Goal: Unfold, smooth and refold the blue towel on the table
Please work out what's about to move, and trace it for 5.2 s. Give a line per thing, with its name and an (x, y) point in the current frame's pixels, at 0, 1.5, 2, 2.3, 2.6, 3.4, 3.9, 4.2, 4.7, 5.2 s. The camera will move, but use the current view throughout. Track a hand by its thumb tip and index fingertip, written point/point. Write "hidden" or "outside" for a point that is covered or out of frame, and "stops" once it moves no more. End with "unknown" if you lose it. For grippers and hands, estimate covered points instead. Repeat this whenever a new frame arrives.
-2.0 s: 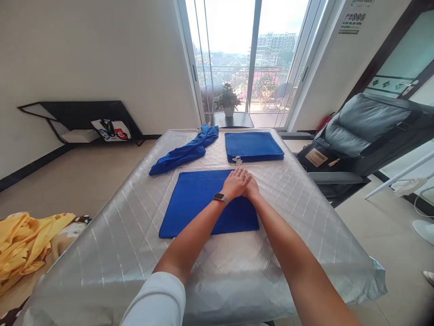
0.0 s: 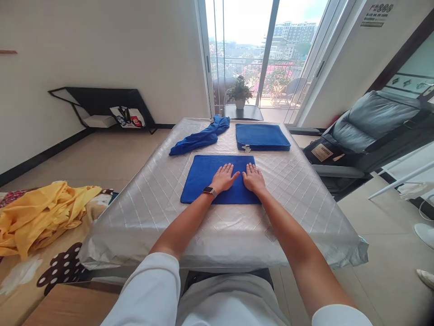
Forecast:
right hand: (243, 172)/(247, 165) (244, 196)/(247, 185) (244, 196)/(247, 185) (244, 196)/(247, 185) (246, 197)/(246, 185) (245, 196)/(248, 185) (247, 198)/(249, 186) (244, 184)/(248, 176) (242, 180)/(248, 172) (245, 180)/(248, 172)

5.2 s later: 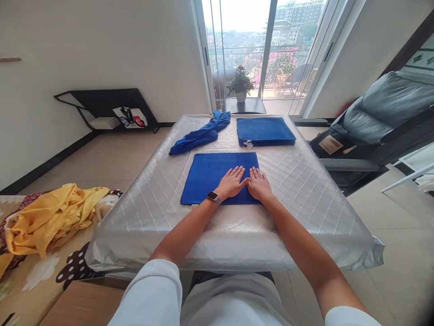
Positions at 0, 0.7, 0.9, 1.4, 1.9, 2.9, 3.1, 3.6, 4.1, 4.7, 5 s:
left hand: (247, 179)/(245, 169) (203, 169)/(195, 164) (203, 168)/(195, 163) (205, 171)/(196, 165) (229, 176)/(228, 168) (211, 160)/(203, 154) (211, 159)/(203, 154) (211, 160)/(203, 154) (233, 160)/(232, 153) (224, 167)/(221, 160) (208, 165)/(201, 159)
right hand: (247, 179)/(250, 170) (248, 177)/(251, 169) (247, 168)/(251, 160) (245, 160)/(249, 154) (245, 160)/(249, 154) (246, 160)/(249, 154) (248, 160)/(250, 153) (244, 171)/(250, 163) stops

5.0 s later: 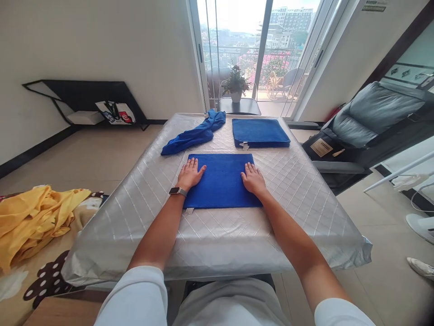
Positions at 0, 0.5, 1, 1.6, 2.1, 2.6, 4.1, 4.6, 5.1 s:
left hand: (204, 166)/(196, 160) (205, 167)/(197, 160) (204, 168)/(195, 161) (247, 162)/(244, 157) (201, 159)/(193, 155) (202, 160)/(194, 155) unknown
right hand: (242, 173)/(246, 165) (241, 163)/(245, 155) stops

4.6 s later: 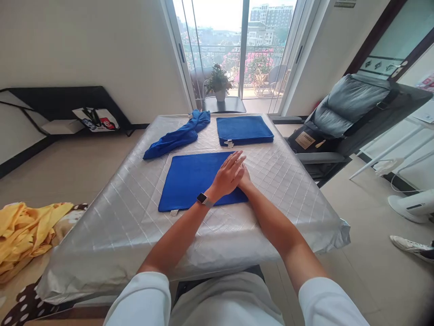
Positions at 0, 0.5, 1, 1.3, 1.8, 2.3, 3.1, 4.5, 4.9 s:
left hand: (242, 175)/(245, 158) (235, 172)/(232, 164) (202, 171)/(197, 164) (187, 171)/(179, 165) unknown

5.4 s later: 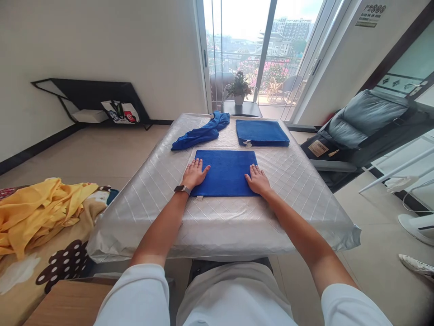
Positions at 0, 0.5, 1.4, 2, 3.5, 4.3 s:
left hand: (209, 166)/(201, 160) (243, 171)/(239, 161) (211, 179)/(203, 170) (209, 179)/(201, 170) (209, 197)/(209, 185) (210, 197)/(213, 187)
right hand: (246, 173)/(250, 165) (247, 175)/(251, 166) (247, 175)/(251, 166) (249, 192)/(253, 182) (252, 192)/(253, 182) (249, 182)/(251, 173)

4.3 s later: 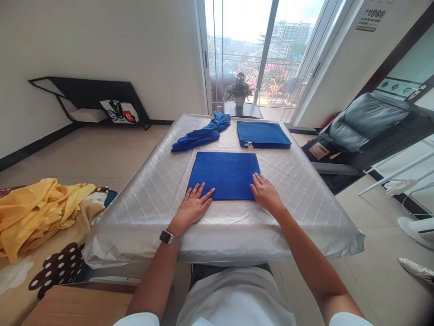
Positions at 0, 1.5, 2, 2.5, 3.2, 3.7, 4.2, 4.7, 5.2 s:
left hand: (211, 200)/(213, 189) (214, 167)/(205, 161) (208, 167)/(199, 161) (207, 168)/(199, 162) (263, 168)/(261, 163) (225, 163)/(218, 157) (210, 162)/(201, 156) (211, 162)/(202, 156) (207, 161)/(197, 157)
right hand: (251, 185)/(252, 175) (249, 176)/(251, 169) (248, 176)/(250, 168) (247, 165)/(250, 159) (248, 171)/(248, 161) (247, 165)/(249, 159) (248, 166)/(250, 160) (247, 158)/(250, 153) (247, 159)/(250, 153)

